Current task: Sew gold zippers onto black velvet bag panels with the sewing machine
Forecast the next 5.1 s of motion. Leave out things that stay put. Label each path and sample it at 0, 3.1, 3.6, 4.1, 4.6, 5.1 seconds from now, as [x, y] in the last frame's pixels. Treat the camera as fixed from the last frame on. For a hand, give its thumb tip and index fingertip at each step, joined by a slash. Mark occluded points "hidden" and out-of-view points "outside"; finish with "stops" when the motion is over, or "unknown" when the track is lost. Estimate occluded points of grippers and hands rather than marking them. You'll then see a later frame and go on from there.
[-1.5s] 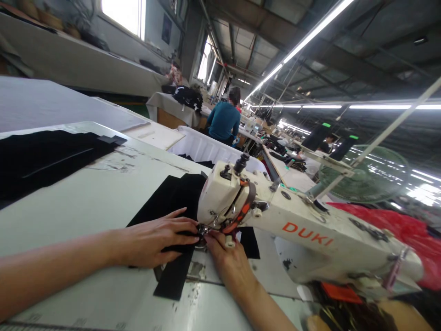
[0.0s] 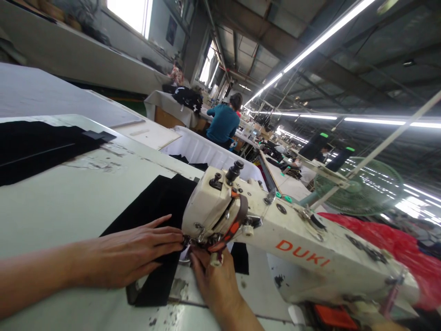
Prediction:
gold zipper with black tape: hidden outside outside outside [168, 323] [165, 328]
black velvet panel with leather trim and gold hardware: hidden [50, 294] [50, 294] [50, 294] [67, 305] [108, 303]
right hand: [196, 252]/[190, 245] outside outside [186, 278]/[190, 270] [182, 289]/[175, 273] [179, 293]/[174, 274]

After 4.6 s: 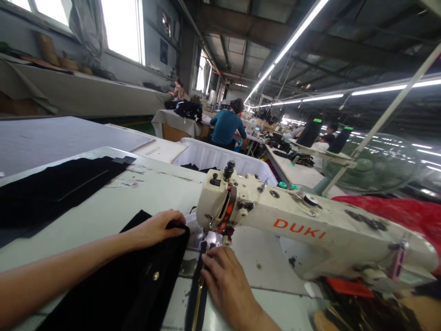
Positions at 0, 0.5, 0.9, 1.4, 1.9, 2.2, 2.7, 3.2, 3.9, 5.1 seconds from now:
gold zipper with black tape: [199, 294] [197, 297] [196, 297] [198, 295] [199, 290] [201, 288] [201, 287] [201, 286] [197, 302] [193, 319]
black velvet panel with leather trim and gold hardware: [127, 285] [155, 282] [156, 283] [159, 280] [161, 277] [162, 278] [162, 280] [162, 279] [147, 294] [136, 296]
left hand: [186, 227]/[185, 227] [187, 272]/[202, 246] [189, 266]/[204, 246] [189, 262]/[207, 248] [187, 259]/[206, 250] [189, 258]/[206, 247] [190, 259]/[207, 244] [190, 258]/[209, 247] [172, 326]/[191, 279] outside
right hand: [206, 270]/[199, 258] [204, 272]/[198, 259] [204, 272]/[197, 259] [204, 272]/[198, 259] [210, 265]/[203, 249] [210, 262]/[203, 244] [210, 261]/[203, 244] [211, 261]/[205, 243] [222, 268]/[210, 252] outside

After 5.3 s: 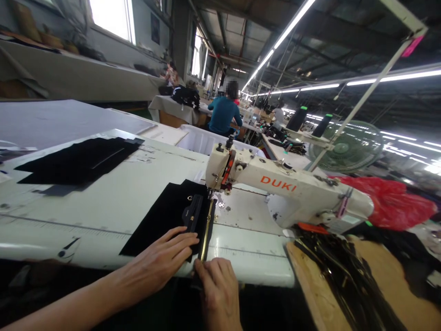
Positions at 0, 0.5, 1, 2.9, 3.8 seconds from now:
gold zipper with black tape: [207, 234] [206, 234] [205, 236] [207, 215] [210, 200]
black velvet panel with leather trim and gold hardware: [167, 225] [168, 224] [172, 228] [178, 207] [184, 188]
left hand: [180, 254]/[193, 257] [182, 262]/[200, 257] [179, 282]/[205, 247] [197, 241]/[214, 221] [197, 228]/[212, 207]
right hand: [204, 270]/[194, 261] [201, 272]/[192, 262] [225, 225]/[209, 212] unknown

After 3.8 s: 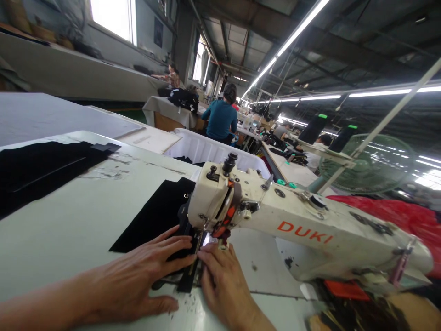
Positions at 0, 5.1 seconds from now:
plain black velvet panel with slit pocket: [36, 171] [108, 276]
left hand: [172, 303]/[200, 259] outside/[134, 304]

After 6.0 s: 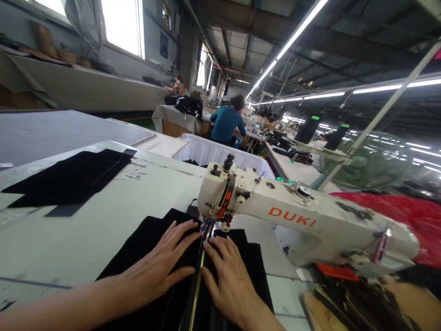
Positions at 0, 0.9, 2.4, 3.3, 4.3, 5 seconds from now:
gold zipper with black tape: [198, 280] [197, 273] [199, 266] [200, 258] stops
black velvet panel with leather trim and gold hardware: [238, 278] [234, 270] [234, 261] [233, 254] stops
plain black velvet panel with slit pocket: [146, 276] [148, 269] [153, 262] [158, 253] [160, 252] [161, 250]
left hand: [191, 264]/[202, 233] [182, 250]/[191, 233] [185, 277]/[206, 240] [181, 272]/[201, 239] [182, 272]/[203, 236] [188, 265]/[208, 232]
right hand: [202, 269]/[202, 244] [199, 265]/[194, 254] [207, 254]/[203, 238] [204, 256]/[203, 239] [204, 253]/[203, 237] [207, 247]/[203, 232]

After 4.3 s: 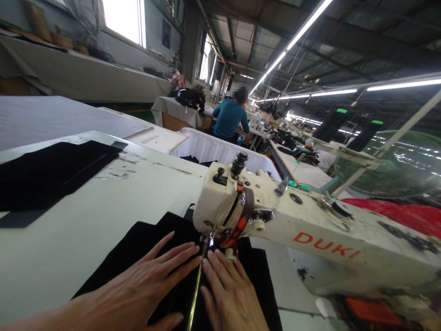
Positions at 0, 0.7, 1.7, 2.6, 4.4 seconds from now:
gold zipper with black tape: [196, 290] [197, 290] [196, 297] [196, 306] [199, 272]
black velvet panel with leather trim and gold hardware: [239, 286] [241, 284] [249, 324] outside [243, 283]
plain black velvet panel with slit pocket: [141, 282] [142, 281] [116, 311] [116, 316] [137, 278]
left hand: [171, 307]/[200, 260] [180, 299]/[206, 254] outside outside outside/[186, 323]
right hand: [201, 284]/[200, 259] [205, 275]/[201, 251] outside outside [198, 319]/[189, 300]

